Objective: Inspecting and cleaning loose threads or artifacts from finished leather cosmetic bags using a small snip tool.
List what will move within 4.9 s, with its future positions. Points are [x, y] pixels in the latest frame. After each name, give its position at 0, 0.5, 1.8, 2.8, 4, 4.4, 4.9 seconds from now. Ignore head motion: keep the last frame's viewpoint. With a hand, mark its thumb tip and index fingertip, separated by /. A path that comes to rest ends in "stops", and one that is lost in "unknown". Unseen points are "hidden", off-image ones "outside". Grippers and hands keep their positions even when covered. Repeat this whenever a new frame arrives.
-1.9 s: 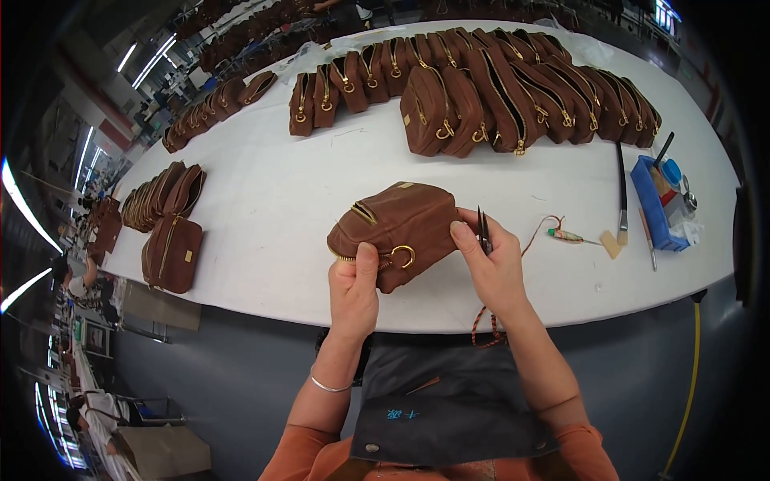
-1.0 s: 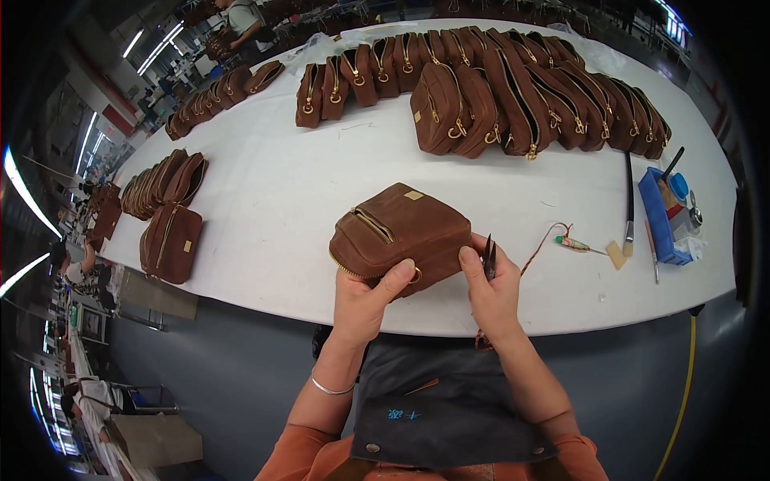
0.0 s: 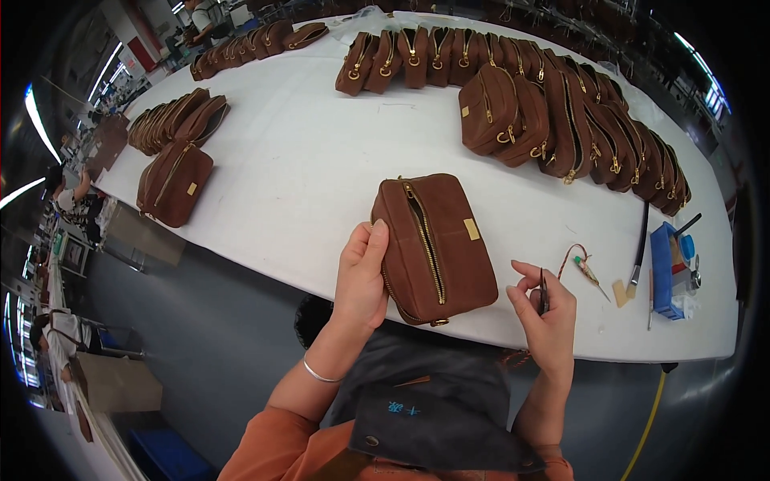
brown leather zip pouch: [436, 248] [429, 244] [424, 255] [426, 256] [427, 263] [432, 260] [446, 255]
metal thread snips: [543, 295] hidden [463, 266] [488, 260] [493, 270] [528, 253] [555, 260]
left hand: [376, 222]/[393, 226] [389, 235]/[401, 244] [394, 260]/[394, 241] [393, 206]/[388, 206] [362, 216]/[353, 225] [321, 252]/[351, 258] [389, 214]/[434, 211]
right hand: [507, 294]/[512, 267] [428, 269]/[432, 245] [429, 265]/[437, 267] [458, 259]/[455, 258] [475, 256]/[470, 259] [525, 251]/[538, 227] [521, 220]/[543, 180]

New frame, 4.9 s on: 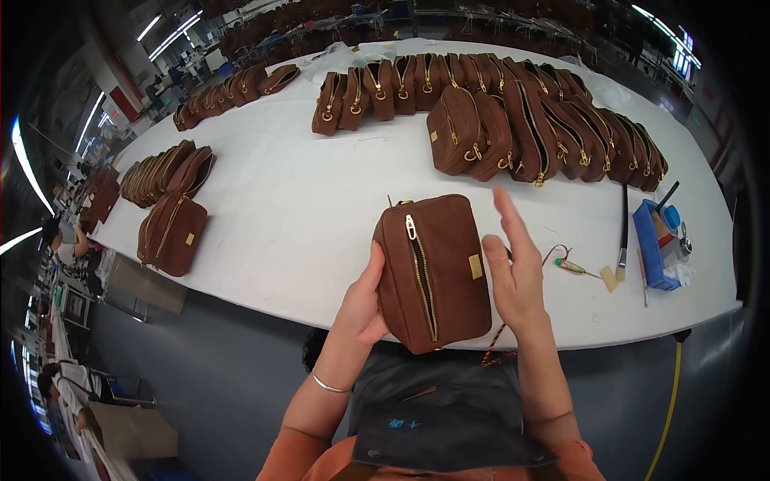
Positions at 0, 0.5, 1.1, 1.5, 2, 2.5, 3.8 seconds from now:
brown leather zip pouch: [432, 273] [432, 274] [420, 266] [412, 264] [415, 269] [412, 272] [444, 247]
left hand: [374, 244]/[415, 235] [369, 248]/[411, 234] [362, 250]/[398, 237] [376, 254]/[408, 241] [379, 257]/[409, 249] [358, 253]/[396, 236] [433, 304]/[444, 273]
right hand: [491, 230]/[509, 189] [417, 334]/[438, 261] [420, 276]/[425, 257] [415, 248]/[434, 234] [425, 236]/[434, 218] [441, 245]/[448, 215] [494, 264]/[506, 216]

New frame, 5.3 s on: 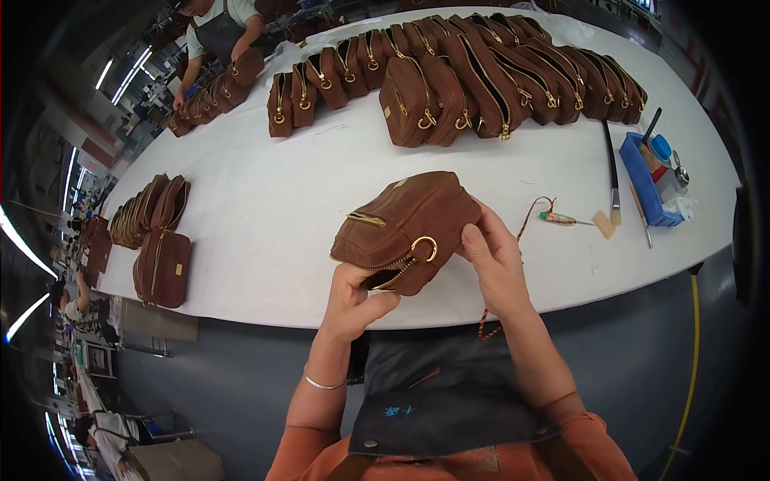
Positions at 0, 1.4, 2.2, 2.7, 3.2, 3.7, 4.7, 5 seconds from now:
brown leather zip pouch: [407, 231] [399, 251] [389, 244] [401, 222] [385, 260] [380, 256] [398, 229] [407, 230]
left hand: [397, 286]/[402, 261] [350, 261]/[378, 239] [345, 270]/[358, 240] [315, 257]/[344, 230] [300, 241]/[330, 226] [298, 269]/[316, 240] [395, 264]/[373, 233] [408, 276]/[389, 237]
right hand: [467, 225]/[454, 194] [464, 247]/[453, 223] [465, 248]/[463, 216] [469, 254]/[480, 197] [460, 292]/[444, 232] [447, 269]/[473, 197] [456, 256]/[462, 209] [469, 252]/[472, 209]

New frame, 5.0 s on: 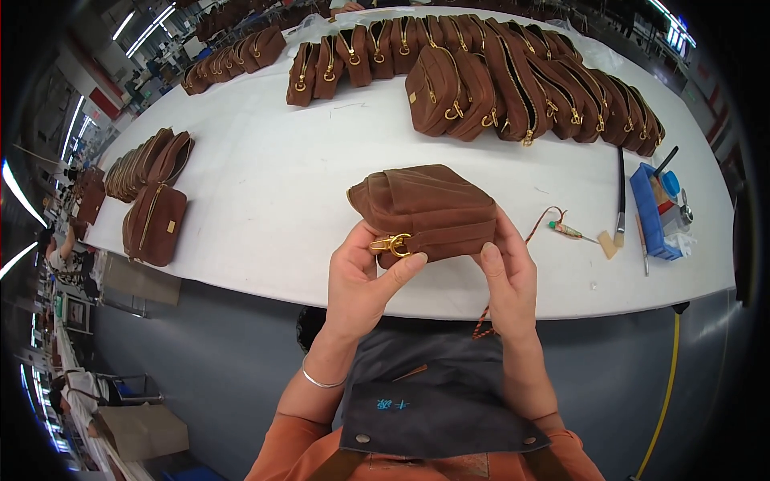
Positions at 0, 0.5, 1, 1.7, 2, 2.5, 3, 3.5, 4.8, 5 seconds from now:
brown leather zip pouch: [425, 214] [426, 222] [425, 219] [425, 223] [430, 233] [427, 235] [420, 235] [420, 234] [431, 272] [434, 273]
left hand: [421, 260]/[406, 218] [406, 247]/[408, 221] [437, 275]/[419, 230] [432, 288]/[418, 235] [376, 215]/[391, 204] [371, 229]/[384, 197] [346, 213]/[380, 196] [316, 206]/[358, 189] [335, 243]/[355, 240] [338, 241]/[363, 234]
right hand: [484, 246]/[489, 205] [487, 257]/[497, 210] [447, 280]/[451, 238] [450, 286]/[450, 258] [457, 280]/[473, 236] [465, 272]/[487, 221] [470, 264]/[483, 221] [464, 275]/[480, 205] [328, 376]/[323, 345] [326, 372]/[322, 345]

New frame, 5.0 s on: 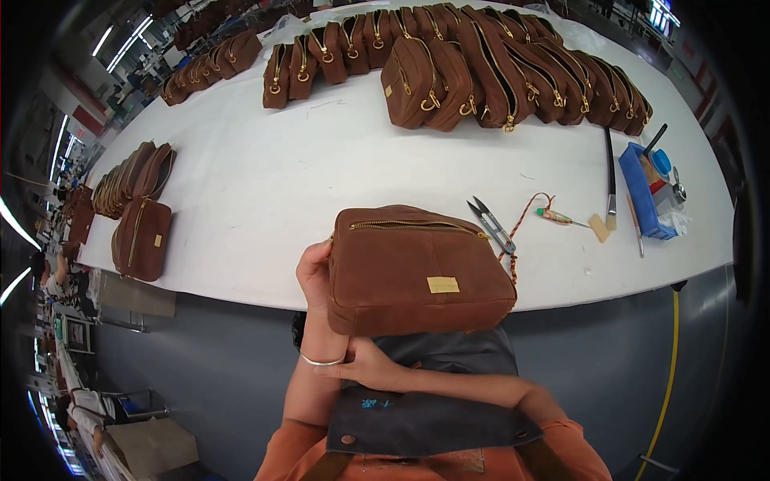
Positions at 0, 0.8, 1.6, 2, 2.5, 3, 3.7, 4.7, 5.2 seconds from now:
brown leather zip pouch: [419, 271] [365, 190] [383, 212] [403, 239] [370, 297] [378, 287] [407, 282] [404, 286] hidden
awl with green-tipped handle: [557, 216] [557, 216] [557, 216] [557, 216] [557, 216] [557, 216] [602, 182] [475, 250] [473, 254]
left hand: [318, 244]/[342, 236] [379, 234]/[348, 176] [368, 248]/[361, 205] [388, 295]/[384, 252] [281, 321]/[308, 268] [288, 291]/[307, 246] [387, 281]/[378, 232] [404, 264]/[394, 227] unknown
right hand: [319, 377]/[313, 349] [365, 321]/[349, 315] [457, 267]/[440, 255] [504, 227]/[469, 216] [457, 341]/[451, 253] [471, 288]/[468, 233] [592, 192]/[597, 181] [435, 253]/[451, 235] [429, 253]/[441, 237]

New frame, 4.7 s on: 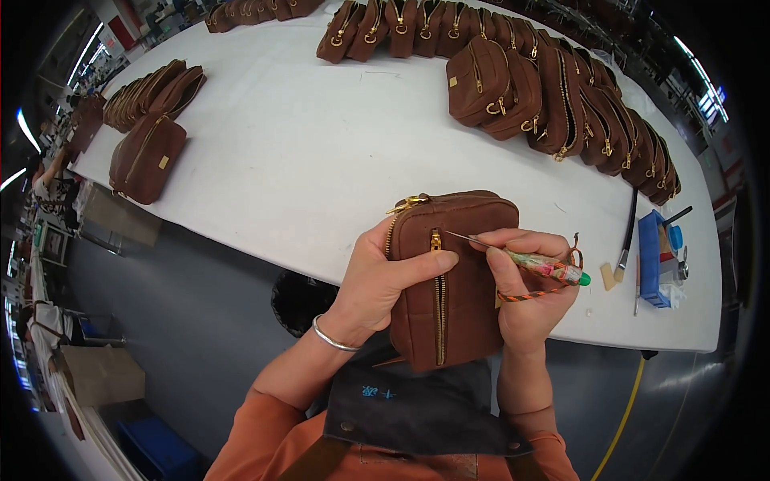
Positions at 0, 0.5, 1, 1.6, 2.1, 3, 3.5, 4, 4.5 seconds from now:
brown leather zip pouch: [450, 279] hidden hidden [450, 283] [447, 281] [416, 227] [422, 192] [420, 191] [390, 193]
awl with green-tipped handle: [535, 263] [531, 267] [486, 331] [530, 296] [551, 238] [576, 233] [598, 243] [562, 227] [548, 220]
right hand: [490, 255]/[512, 242] [482, 253]/[502, 241] [450, 273]/[459, 268] [483, 266]/[501, 265] [529, 229]/[528, 222] [557, 228]/[553, 229] [577, 245]/[572, 245] [555, 239]/[565, 230] [513, 272]/[526, 242]

